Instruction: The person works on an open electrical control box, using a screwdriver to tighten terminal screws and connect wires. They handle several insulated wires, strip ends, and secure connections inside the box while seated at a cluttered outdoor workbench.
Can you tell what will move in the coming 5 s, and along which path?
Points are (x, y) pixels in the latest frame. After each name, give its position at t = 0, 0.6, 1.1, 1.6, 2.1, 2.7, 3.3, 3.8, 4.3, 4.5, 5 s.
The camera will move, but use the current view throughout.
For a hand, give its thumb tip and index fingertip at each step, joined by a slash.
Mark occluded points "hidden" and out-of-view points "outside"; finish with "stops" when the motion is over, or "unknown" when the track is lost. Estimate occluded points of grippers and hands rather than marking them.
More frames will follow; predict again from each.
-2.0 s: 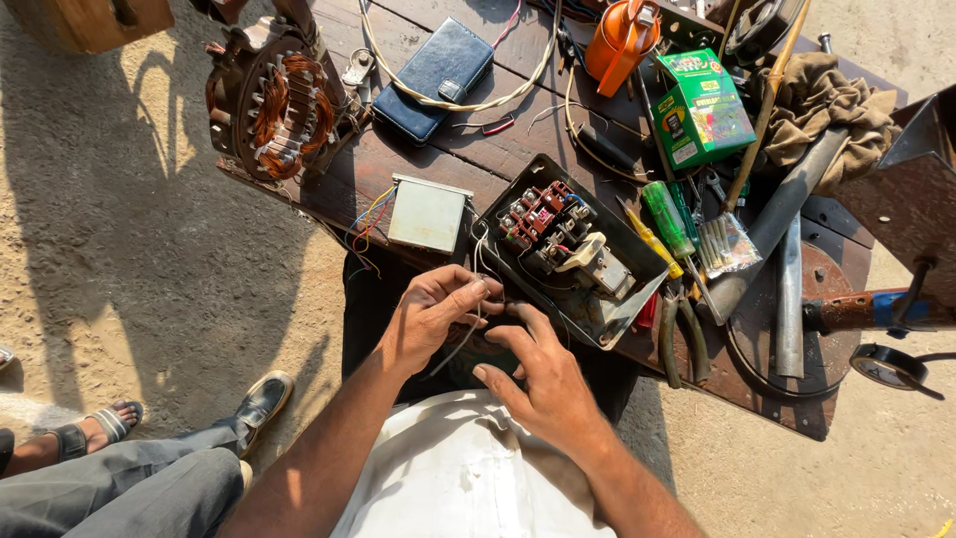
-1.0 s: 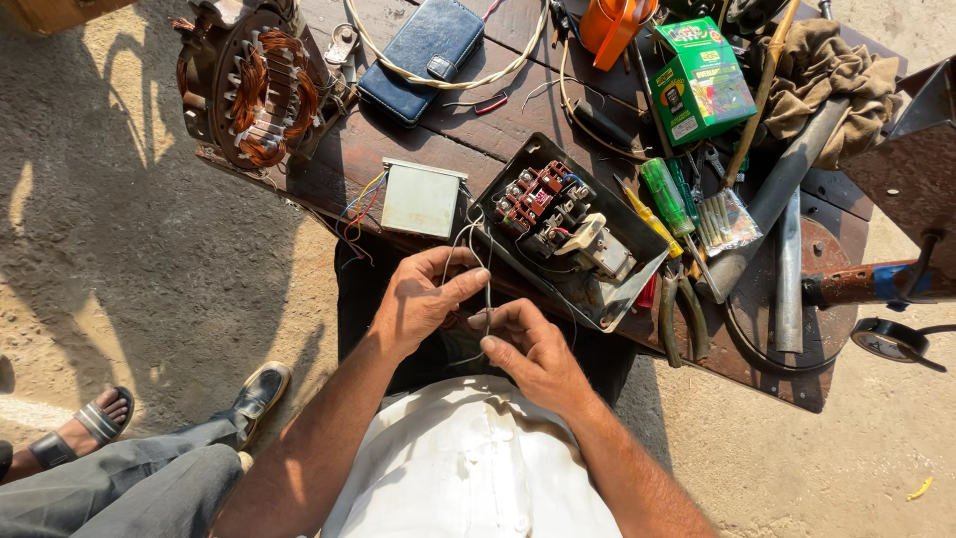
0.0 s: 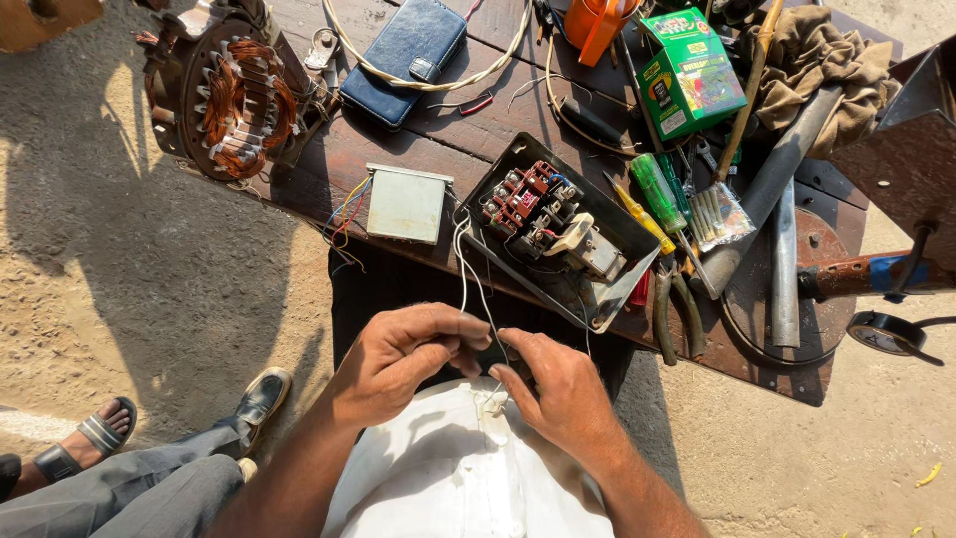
white insulated wire: (465, 299) (485, 274) (507, 288) (504, 285) (499, 286) (505, 294) (501, 303) (493, 301) (532, 288) (536, 284) (530, 280)
white insulated wire: (496, 336) (490, 364) (486, 358) stops
left hand: (450, 347)/(484, 325) (515, 310)/(528, 305) (510, 310)/(511, 274) (485, 291)/(491, 265) (482, 291)/(481, 268) (468, 286)/(494, 263) (485, 307)/(499, 292) (473, 291)/(480, 282) (528, 322)/(526, 284) (522, 300)/(523, 281) (514, 290)/(516, 272)
right hand: (497, 364)/(503, 330) (519, 316)/(518, 297) (502, 298)/(521, 298) (510, 299)/(512, 284) (502, 307)/(506, 296) (516, 316)/(513, 302) (506, 327)/(504, 316) (502, 328)/(502, 316) (535, 271)/(550, 255) (548, 248)/(557, 241) (542, 262)/(545, 248)

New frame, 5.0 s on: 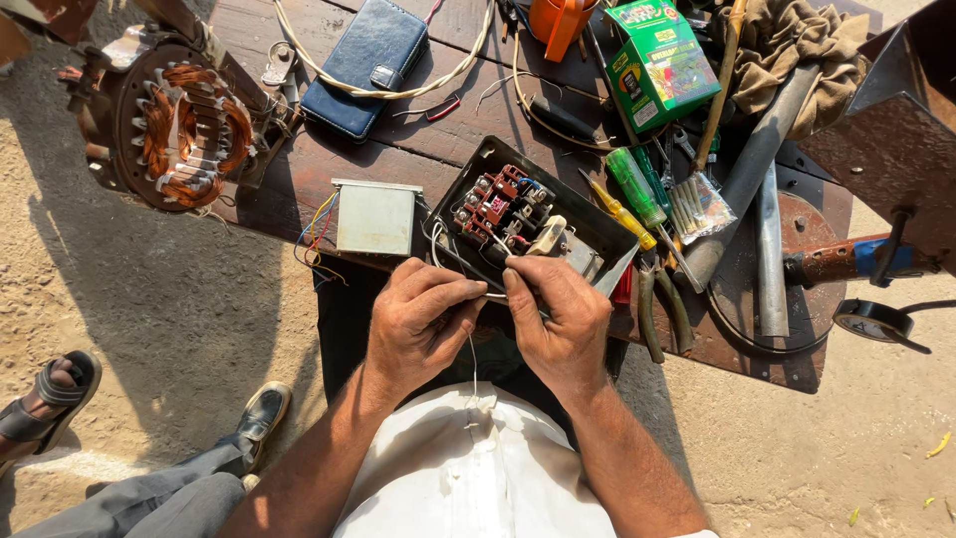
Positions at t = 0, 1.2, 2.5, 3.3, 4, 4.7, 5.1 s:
white insulated wire: (497, 294) (505, 277) (502, 276) (509, 283) (508, 282) (502, 271) (504, 260)
left hand: (483, 305)/(482, 287) (501, 301)/(492, 277) (500, 292)/(493, 278) (493, 287)/(487, 274) stops
right hand: (508, 274)/(511, 260) (507, 277)/(511, 252) (506, 272)/(511, 246) (510, 266)/(519, 254) (509, 268)/(515, 248) (515, 286)/(516, 253) (630, 239)/(624, 206)

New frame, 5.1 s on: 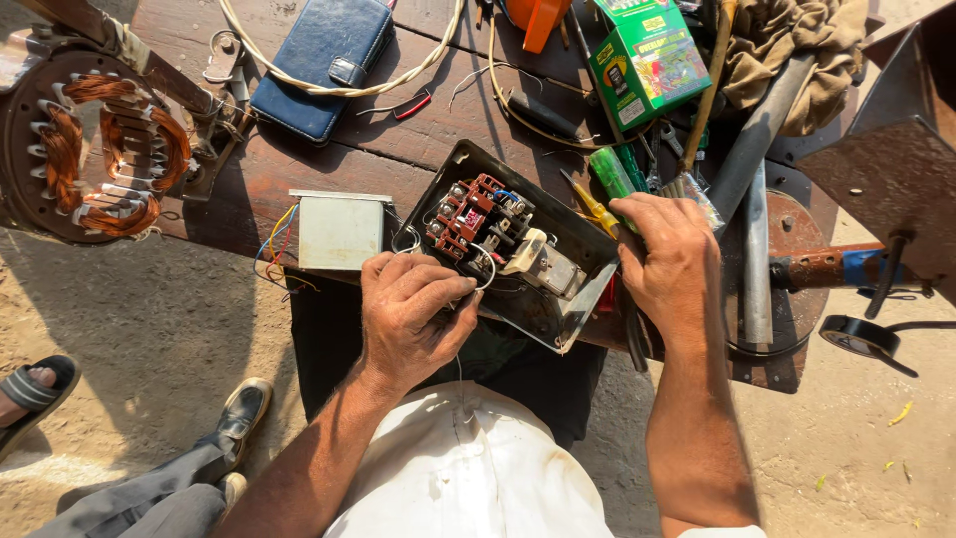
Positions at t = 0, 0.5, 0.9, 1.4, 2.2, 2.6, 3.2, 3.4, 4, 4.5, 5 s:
yellow screwdriver: (600, 212) (601, 195) (552, 221) (514, 233) (493, 234) (490, 235) (494, 232) (478, 240) (492, 238) (485, 238) (485, 234)
right hand: (626, 241)/(621, 205) (606, 220)/(618, 196) (563, 255)/(534, 230) (551, 264)/(501, 237) (508, 246)/(478, 212) (493, 251)/(483, 202) (487, 250)/(494, 209) (479, 274)/(436, 229) (505, 269)/(500, 230) (525, 247)/(514, 235) (487, 244)/(501, 222)

